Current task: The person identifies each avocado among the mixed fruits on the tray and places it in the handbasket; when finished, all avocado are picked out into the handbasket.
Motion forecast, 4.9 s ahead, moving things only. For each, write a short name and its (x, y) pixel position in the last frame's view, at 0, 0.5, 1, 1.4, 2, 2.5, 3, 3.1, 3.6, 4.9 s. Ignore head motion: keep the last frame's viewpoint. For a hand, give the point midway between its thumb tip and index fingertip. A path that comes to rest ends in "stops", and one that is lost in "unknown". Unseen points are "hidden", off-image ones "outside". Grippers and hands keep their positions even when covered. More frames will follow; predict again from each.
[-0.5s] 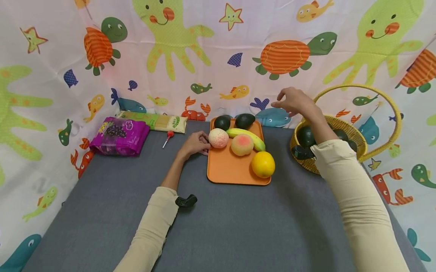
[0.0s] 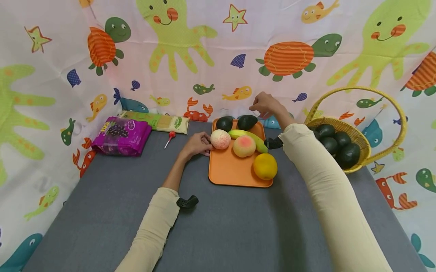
dark green avocado: (247, 122) (247, 123) (247, 123) (254, 114) (305, 126) (309, 140) stops
right hand: (253, 109) (243, 116) (242, 117) (250, 113) (297, 129) (303, 142) (305, 141) (305, 140) (284, 123) (220, 119)

